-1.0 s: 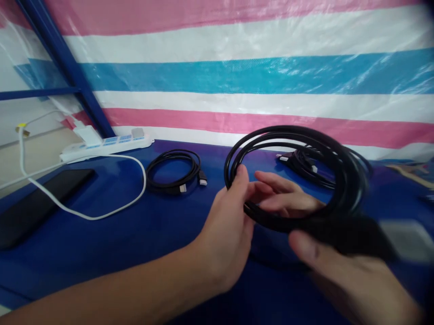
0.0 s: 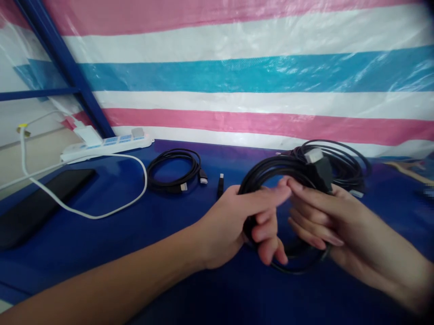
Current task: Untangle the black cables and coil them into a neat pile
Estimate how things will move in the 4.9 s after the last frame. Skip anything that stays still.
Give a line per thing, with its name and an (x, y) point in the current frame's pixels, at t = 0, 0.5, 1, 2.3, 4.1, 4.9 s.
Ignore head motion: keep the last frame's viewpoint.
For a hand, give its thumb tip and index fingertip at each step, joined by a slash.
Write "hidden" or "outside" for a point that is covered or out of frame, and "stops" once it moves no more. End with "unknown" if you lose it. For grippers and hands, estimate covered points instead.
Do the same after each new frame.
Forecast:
black coiled HDMI cable: (286, 212) (283, 228) (362, 151) (279, 226) (280, 258) (278, 246)
left hand: (291, 184)/(260, 220) (278, 189)/(267, 187) (307, 229)/(289, 243) (297, 217)/(289, 218) (248, 264)/(240, 265) (262, 246)/(249, 249)
right hand: (286, 187)/(300, 205) (274, 200)/(327, 235) (392, 137)/(380, 156) (276, 212)/(315, 229) unknown

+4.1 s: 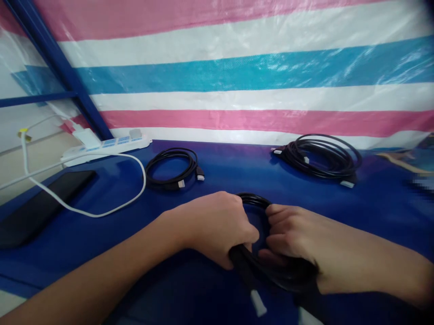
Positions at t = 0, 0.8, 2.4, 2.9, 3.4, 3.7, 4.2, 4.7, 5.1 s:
black coiled HDMI cable: (271, 244) (270, 234) (323, 149) (321, 152) (319, 155) (328, 153) (325, 152) (317, 150) (329, 151)
black coiled HDMI cable: (172, 168) (172, 168) (172, 168) (172, 168) (172, 168) (172, 168) (172, 168) (176, 164) (181, 168)
left hand: (241, 250)/(233, 251) (254, 234)/(242, 237) (230, 186)/(236, 189) (230, 185)/(236, 189) (230, 185)/(236, 189) (234, 190)/(239, 193) (198, 152)/(203, 155) (197, 183)/(174, 181) (188, 201)/(180, 189)

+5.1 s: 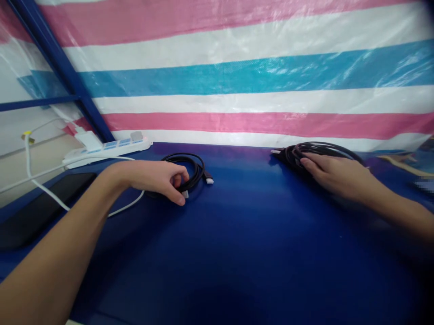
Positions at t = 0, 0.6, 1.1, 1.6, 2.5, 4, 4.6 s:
black coiled HDMI cable: (180, 173) (252, 179) (219, 179) (247, 189) (262, 210) (259, 223) (272, 228)
left hand: (187, 207)/(179, 194) (242, 198)/(243, 190) (206, 155)/(193, 161) (223, 171)/(221, 181) (244, 159)/(240, 184) (230, 151)/(241, 165) (250, 175)/(256, 178)
right hand: (301, 161)/(299, 161) (261, 195)/(257, 157) (264, 180)/(261, 157) (272, 164)/(266, 163) (281, 165)/(264, 165) (255, 182)/(252, 186) (257, 196)/(245, 192)

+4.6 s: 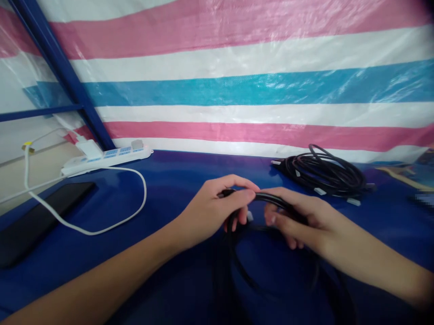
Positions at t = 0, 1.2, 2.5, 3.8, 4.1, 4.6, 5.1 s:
black coiled HDMI cable: (278, 248) (272, 195) (275, 246) (269, 244) (278, 215) (261, 213) (273, 227)
left hand: (255, 193)/(260, 195) (246, 173)/(251, 185) (251, 179)/(241, 210) (254, 183)/(255, 186) (231, 171)/(242, 183) (238, 184)/(234, 186) (247, 192)/(250, 197)
right hand: (262, 215)/(249, 208) (281, 183)/(269, 192) (263, 207)/(255, 215) (262, 214)/(258, 208) (283, 182)/(281, 192) (269, 190)/(260, 198) (281, 194)/(267, 202)

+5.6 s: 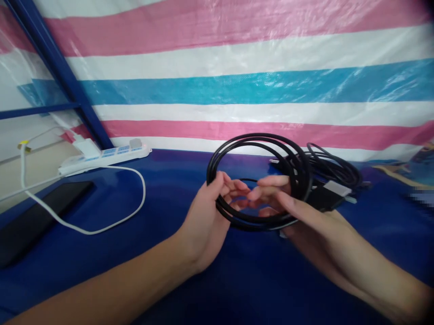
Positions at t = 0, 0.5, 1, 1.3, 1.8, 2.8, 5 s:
black coiled HDMI cable: (259, 182) (271, 242) (246, 193) (241, 186) (266, 212) (292, 192) (292, 203)
left hand: (224, 173)/(231, 181) (253, 179)/(255, 206) (199, 148)/(199, 180) (191, 146)/(191, 178) (234, 164)/(227, 201) (232, 178)/(236, 189) (242, 176)/(239, 191)
right hand: (273, 192)/(263, 187) (262, 207)/(255, 207) (293, 183)/(262, 176) (306, 177)/(260, 175) (273, 186)/(271, 196) (318, 172)/(298, 162) (302, 176)/(293, 181)

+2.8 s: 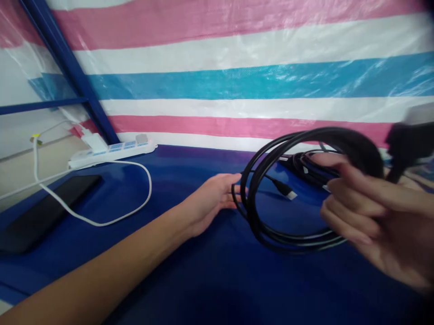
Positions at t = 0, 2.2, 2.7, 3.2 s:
black coiled HDMI cable: (309, 190) (307, 201) (338, 162) (333, 168)
left hand: (242, 174)/(245, 185) (254, 171)/(248, 187) (242, 169)/(246, 187) (237, 171)/(247, 197)
right hand: (340, 168)/(317, 158) (320, 173)/(309, 178) (304, 165)/(310, 150) (312, 145)/(324, 136)

